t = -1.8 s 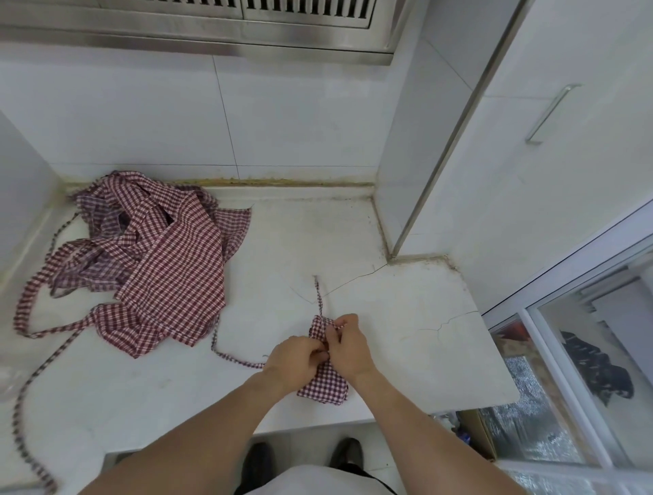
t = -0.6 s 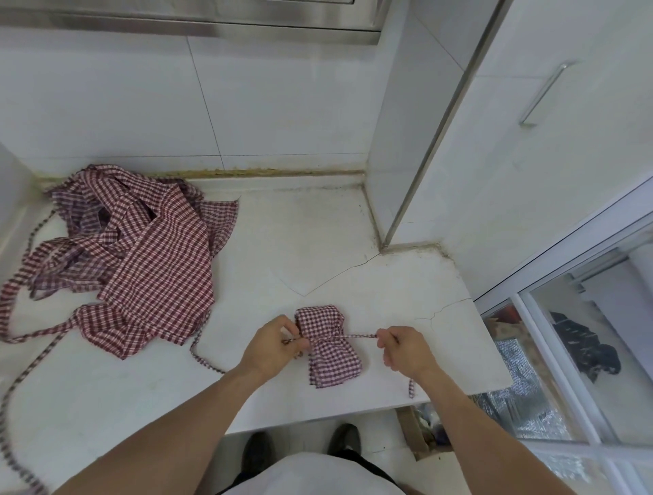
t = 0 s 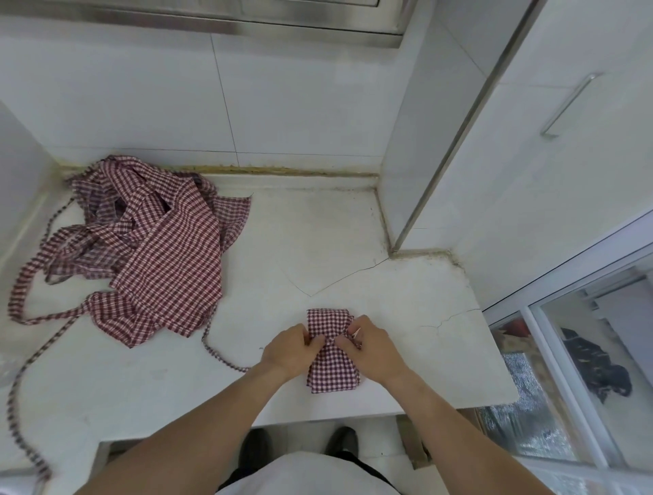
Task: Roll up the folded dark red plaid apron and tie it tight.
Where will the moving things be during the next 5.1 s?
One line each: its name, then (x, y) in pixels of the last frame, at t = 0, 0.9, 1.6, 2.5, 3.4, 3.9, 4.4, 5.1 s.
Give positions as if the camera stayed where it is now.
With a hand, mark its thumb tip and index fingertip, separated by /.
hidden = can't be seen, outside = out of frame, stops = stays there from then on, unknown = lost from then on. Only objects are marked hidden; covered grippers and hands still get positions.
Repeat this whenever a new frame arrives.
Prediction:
rolled dark red plaid apron: (332, 350) (328, 340) (327, 363) (336, 378) (335, 387) (338, 387) (322, 380) (321, 382)
left hand: (321, 334)/(311, 344) (317, 311)/(320, 326) (322, 330)/(332, 340) (332, 340)/(327, 355) (338, 370)/(337, 369) (328, 357)/(323, 360) (312, 331)/(326, 345) (314, 354)/(306, 357)
right hand: (337, 338)/(349, 334) (351, 337)/(362, 346) (335, 346)/(340, 354) (332, 358)/(337, 358) (329, 335)/(329, 334) (332, 357)/(330, 353) (311, 372)/(317, 357) (313, 361)/(316, 362)

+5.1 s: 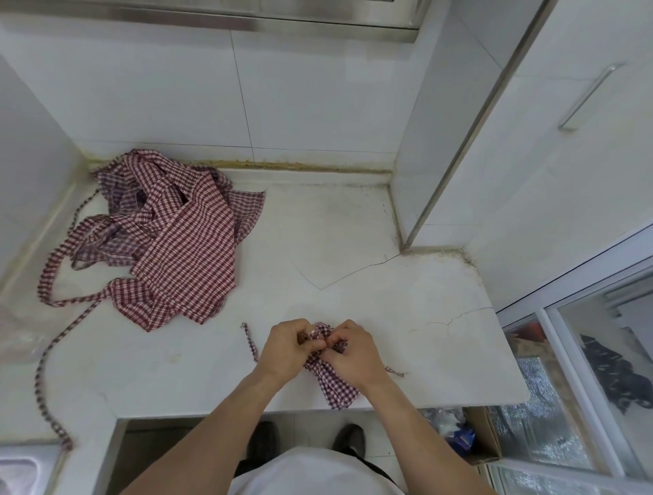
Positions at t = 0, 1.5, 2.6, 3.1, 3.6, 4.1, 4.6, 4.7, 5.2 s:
rolled dark red plaid apron: (329, 371) (314, 334) (325, 322) (320, 330) (352, 310) (473, 251) outside outside outside
left hand: (322, 344)/(314, 346) (295, 307)/(295, 314) (293, 287)/(305, 296) (278, 298)/(277, 297) (340, 252)/(345, 252) (532, 185)/(522, 188) outside outside unknown
right hand: (321, 351)/(324, 352) (335, 340)/(344, 360) (344, 303)/(335, 318) (366, 303)/(381, 328) (423, 296)/(414, 315) (529, 219)/(541, 194) outside outside unknown

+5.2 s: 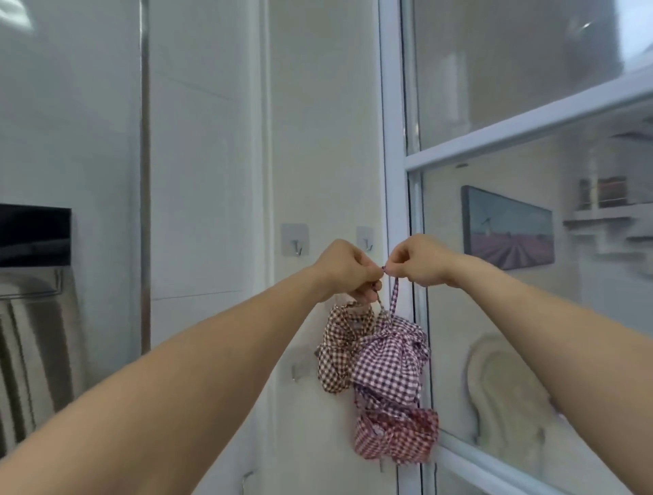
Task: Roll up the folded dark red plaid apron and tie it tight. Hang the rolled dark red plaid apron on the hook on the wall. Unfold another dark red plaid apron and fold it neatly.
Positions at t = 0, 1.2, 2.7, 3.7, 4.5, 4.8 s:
rolled dark red plaid apron: (391, 362) (390, 320) hidden hidden hidden hidden
left hand: (378, 273)/(374, 281) (380, 293)/(378, 291) unknown
right hand: (385, 267)/(388, 275) (389, 244)/(384, 248) unknown

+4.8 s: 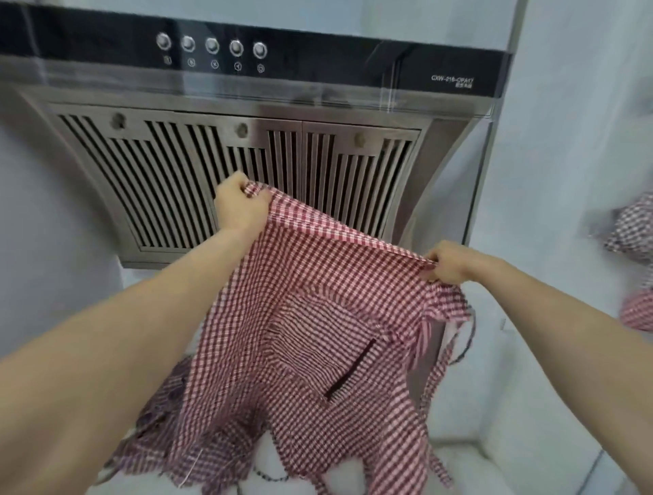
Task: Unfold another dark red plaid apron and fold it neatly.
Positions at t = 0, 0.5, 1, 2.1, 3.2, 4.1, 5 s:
red plaid apron with zip pocket: (321, 342) (328, 337) (342, 348) (323, 473) outside outside outside
left hand: (266, 189)/(256, 197) (227, 180)/(218, 191) (274, 246)/(249, 209) outside/(253, 484) outside outside outside
right hand: (416, 276)/(429, 280) (447, 235)/(446, 244) (455, 262)/(469, 257) outside outside outside outside

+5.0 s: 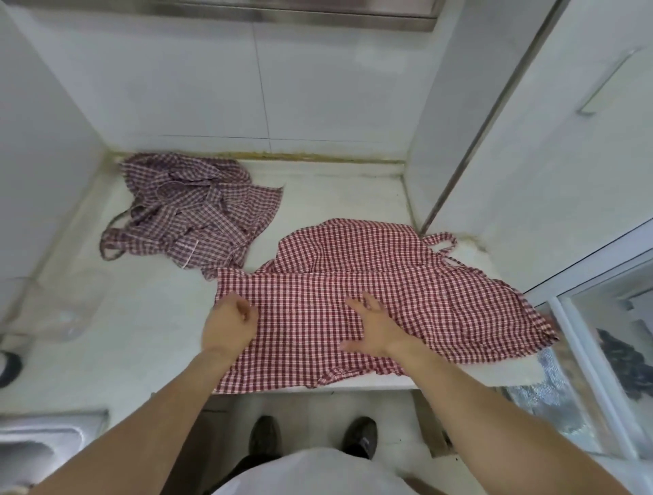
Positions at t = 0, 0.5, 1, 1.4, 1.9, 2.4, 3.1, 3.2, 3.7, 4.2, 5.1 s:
red plaid apron with zip pocket: (357, 301) (365, 315) (383, 317) (391, 313) (382, 312) (369, 305) (368, 330) (369, 331) (363, 332) (362, 329) (368, 333)
left hand: (258, 310)/(249, 310) (248, 293)/(272, 328) (326, 286)/(338, 294) (336, 296)/(291, 298) (295, 260)/(291, 265) (277, 267)/(277, 241) (274, 276)/(265, 251) (280, 290)/(273, 269) (276, 295)/(252, 267) (346, 420)/(346, 342) (279, 274)/(281, 295)
right hand: (343, 345)/(348, 297) (339, 355)/(361, 295) (332, 335)/(356, 281) (371, 329)/(350, 289) (369, 316)/(349, 291) (374, 322)/(345, 291) (339, 330)/(336, 289) (342, 333)/(337, 293) (343, 337)/(338, 294) (343, 325)/(349, 288) (357, 329)/(367, 326)

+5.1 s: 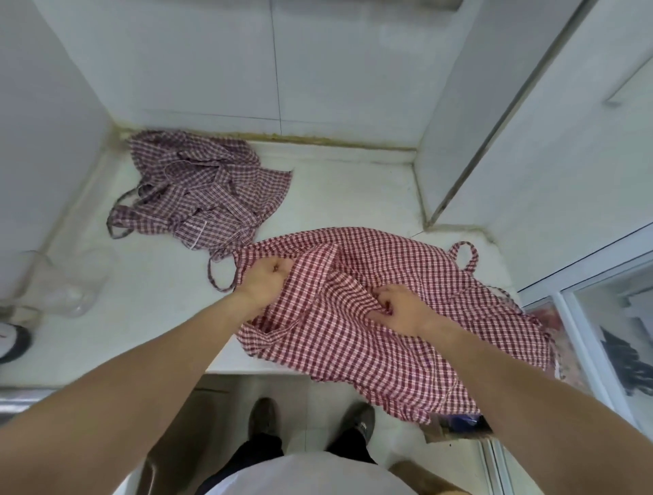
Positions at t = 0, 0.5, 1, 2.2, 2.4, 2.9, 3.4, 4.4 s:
red plaid apron with zip pocket: (377, 316) (356, 283) (338, 285) (362, 326) (350, 323) (344, 318) (334, 316) (316, 276)
left hand: (291, 255)/(292, 275) (287, 336)/(278, 304) (223, 304)/(220, 313) (275, 275)/(271, 281) (252, 270)/(248, 275) (250, 267)/(244, 272) (270, 249)/(255, 262) (228, 153)/(229, 165)
right hand: (366, 313)/(375, 310) (378, 216)/(389, 222) (362, 218)/(384, 222) (369, 271)/(378, 273) (376, 289)/(382, 274) (372, 257)/(396, 264) (365, 265)/(383, 263) (380, 250)/(386, 249)

